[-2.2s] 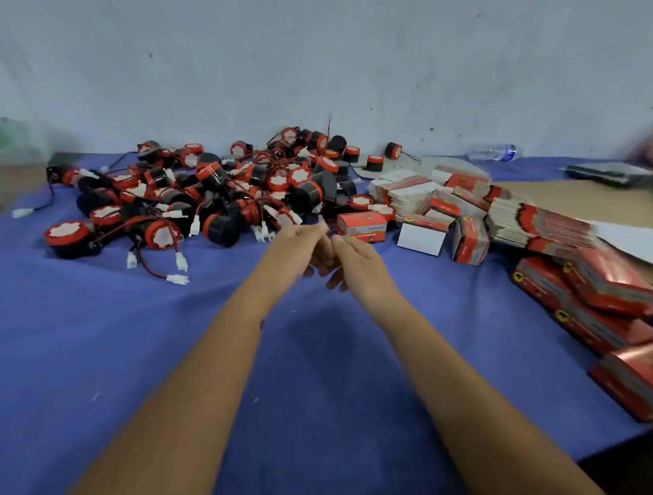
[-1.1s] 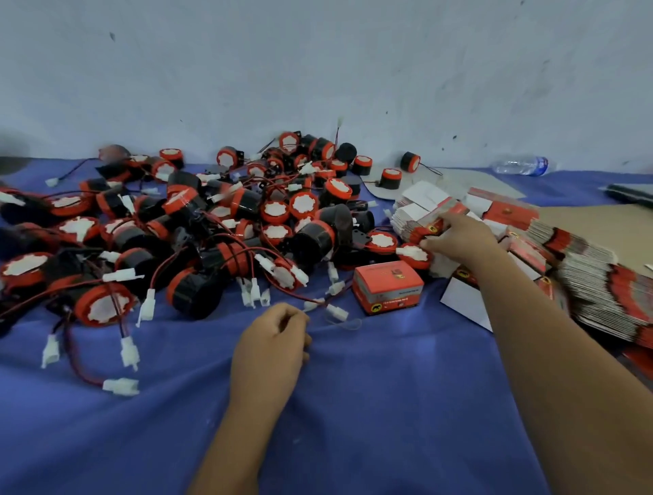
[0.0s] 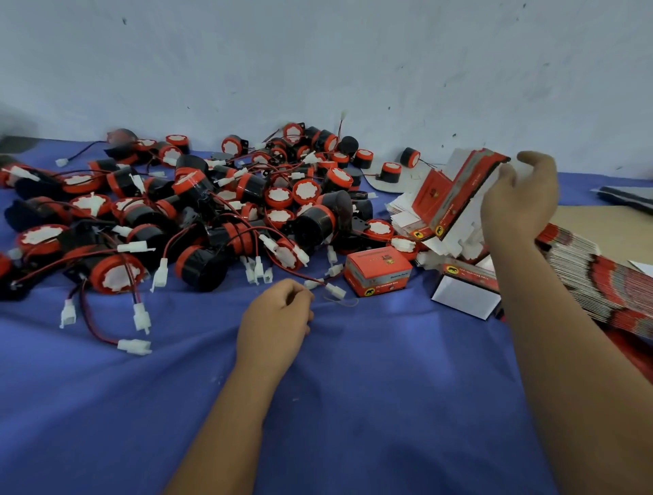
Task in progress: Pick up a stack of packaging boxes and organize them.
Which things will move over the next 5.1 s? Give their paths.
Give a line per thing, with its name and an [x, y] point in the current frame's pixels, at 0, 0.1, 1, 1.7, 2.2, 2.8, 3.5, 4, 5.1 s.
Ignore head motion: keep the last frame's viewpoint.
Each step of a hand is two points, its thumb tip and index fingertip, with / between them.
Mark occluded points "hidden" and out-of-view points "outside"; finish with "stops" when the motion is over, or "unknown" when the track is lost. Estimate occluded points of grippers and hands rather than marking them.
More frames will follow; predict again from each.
stack of flat red-and-white cartons: [461, 199] [465, 195] [356, 217] [353, 284] [372, 282] [352, 238] [375, 275] [308, 336] [270, 343]
left hand: [304, 291]/[315, 304] [304, 291]/[315, 303] [308, 268]/[326, 273] [334, 285]/[342, 274] [334, 283]/[344, 275] [335, 249]/[329, 241] [343, 273]/[340, 261] [263, 311]/[279, 296] [229, 305]/[216, 285]
right hand: [515, 164]/[523, 153] [510, 158]/[518, 142] [368, 232]/[359, 224] [370, 278]/[357, 277] [427, 290]/[415, 287] [393, 298]/[392, 256] [418, 246]/[413, 259] [410, 240]/[411, 220] [283, 350]/[290, 308]

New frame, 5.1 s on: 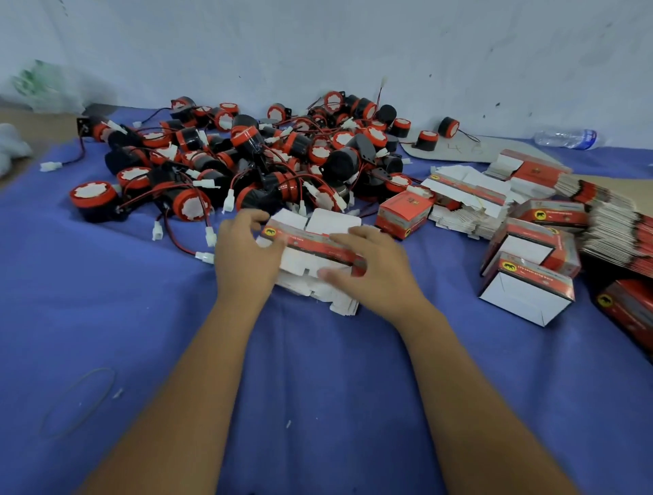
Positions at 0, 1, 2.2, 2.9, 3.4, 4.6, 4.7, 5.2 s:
stack of flat red-and-white cartons: [311, 263] [320, 300] stops
red-and-white packaging box: [311, 243] [336, 221] [317, 235] [316, 231] [316, 237] [327, 243] [322, 244] [317, 233]
left hand: [280, 231]/[269, 214] [335, 224]/[317, 178] [288, 207]/[302, 183] [295, 220]/[303, 188] [293, 223]/[308, 209] [325, 240]/[330, 216] [317, 239]/[322, 214] [275, 192]/[283, 187]
right hand: [322, 268]/[328, 239] [383, 209]/[367, 205] [334, 206]/[328, 183] [335, 223]/[333, 190] [327, 226]/[325, 194] [351, 225]/[333, 200] [345, 225]/[329, 201] [344, 218]/[340, 184]

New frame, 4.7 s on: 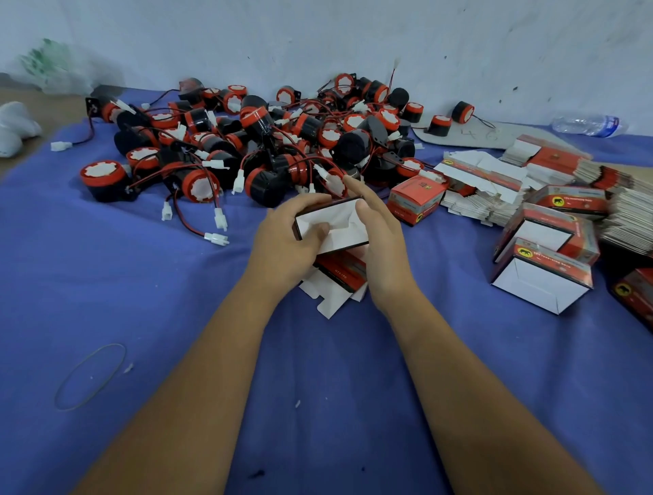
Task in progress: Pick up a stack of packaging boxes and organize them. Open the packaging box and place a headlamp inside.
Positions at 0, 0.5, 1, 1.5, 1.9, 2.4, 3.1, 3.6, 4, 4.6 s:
red-and-white packaging box: [332, 226] [327, 214] [321, 204] [202, 166] [160, 168] [181, 153] [318, 203] [324, 206] [322, 204] [327, 216]
red-and-black wired headlamp: [265, 186] [265, 186] [265, 186] [265, 186] [260, 176] [280, 169] [328, 195] [325, 190] [317, 182] [317, 203]
left hand: [326, 221]/[333, 195] [285, 172]/[293, 167] [340, 243]/[306, 173] [236, 176]/[202, 175] [182, 169]/[152, 178] [216, 158]/[174, 158] [332, 233]/[311, 212] [322, 238]/[311, 203] [323, 235]/[313, 201] [329, 240]/[310, 194]
right hand: [356, 206]/[340, 181] [356, 199]/[352, 164] [346, 223]/[348, 187] [346, 224]/[337, 206] [260, 194]/[269, 162] [278, 195]/[302, 171] [305, 210]/[335, 167] [304, 209]/[333, 195] [312, 203]/[328, 191] [383, 196]/[365, 206]

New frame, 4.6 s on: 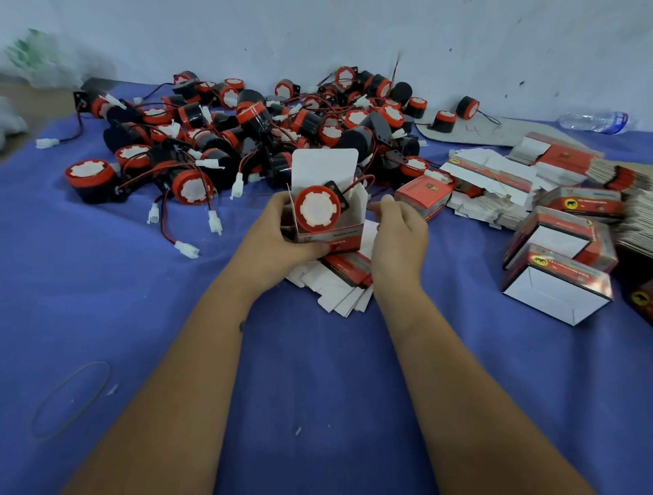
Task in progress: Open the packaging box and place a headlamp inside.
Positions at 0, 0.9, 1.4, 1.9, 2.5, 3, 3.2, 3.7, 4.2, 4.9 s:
red-and-black wired headlamp: [318, 208] [326, 223] [316, 226] [324, 218] [314, 210] [316, 212] [318, 211] [318, 212] [316, 213] [329, 215]
left hand: [330, 246]/[310, 196] [332, 266]/[320, 209] [333, 257]/[320, 204] [316, 212]/[300, 171] [325, 230]/[327, 203] [335, 218]/[328, 213] [337, 219]/[330, 213] [336, 216]/[333, 207] [306, 203]/[295, 180] [307, 202]/[289, 176]
right hand: [388, 198]/[368, 209] [362, 190]/[369, 190] [322, 212]/[338, 227] [359, 194]/[359, 204] [395, 172]/[352, 183] [347, 195]/[350, 184] [349, 193]/[352, 182] [352, 208]/[348, 211] [340, 217]/[335, 210] [350, 194]/[361, 180]

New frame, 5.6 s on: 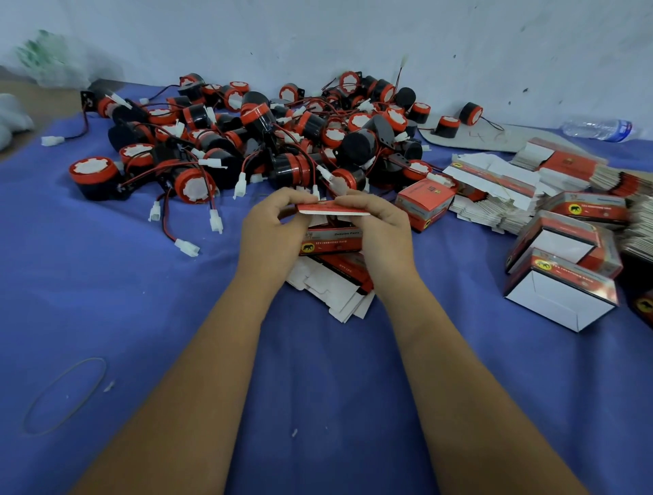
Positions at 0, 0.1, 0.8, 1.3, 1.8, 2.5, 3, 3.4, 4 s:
red-and-white packaging box: [332, 229] [332, 227] [328, 229] [326, 228] [328, 224] [331, 220] [326, 219] [328, 219] [450, 212]
left hand: [306, 206]/[321, 198] [296, 204]/[319, 193] [306, 203]/[317, 194] [307, 209]/[312, 190] [311, 236]/[311, 197] [319, 229]/[325, 219] [299, 226]/[320, 209] [310, 231]/[329, 195] [327, 247]/[340, 209]
right hand: [351, 219]/[335, 200] [359, 223]/[336, 200] [344, 211]/[338, 196] [342, 216]/[343, 210] [340, 228]/[348, 220] [343, 227]/[352, 234] [348, 234]/[341, 204] [347, 232]/[331, 216] [432, 225]/[447, 214]

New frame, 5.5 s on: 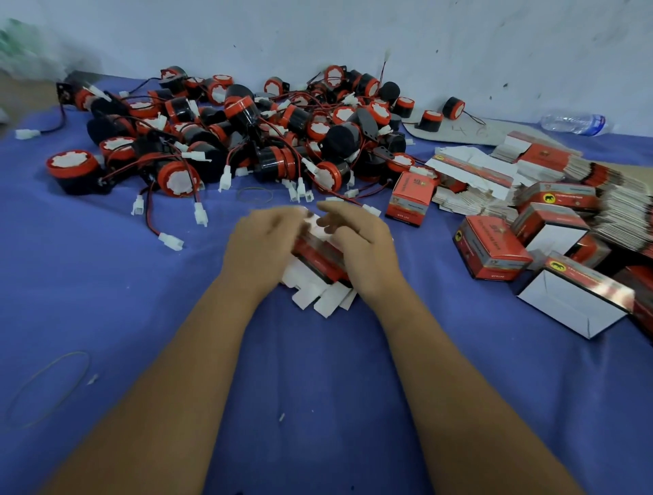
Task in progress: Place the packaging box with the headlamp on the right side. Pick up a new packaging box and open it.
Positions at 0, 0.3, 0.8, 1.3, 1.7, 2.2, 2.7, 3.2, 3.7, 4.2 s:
red-and-white packaging box: hidden [301, 225] [295, 185] [315, 201] [345, 192] [320, 190] [327, 202] [327, 205] [321, 204] [317, 208]
left hand: [303, 212]/[315, 218] [259, 209]/[271, 202] [276, 183]/[276, 167] [277, 173]/[283, 168] [327, 210]/[324, 162] [309, 178]/[297, 148] [280, 161]/[316, 156] [301, 173]/[321, 156] [301, 187]/[308, 159] [294, 188]/[303, 160]
right hand: [336, 232]/[314, 208] [278, 268]/[294, 229] [308, 215]/[305, 193] [346, 202]/[340, 210] [397, 188]/[386, 196] [326, 182]/[342, 160] [343, 202]/[340, 171] [348, 194]/[341, 164] [347, 177]/[334, 169] [330, 190]/[318, 157]

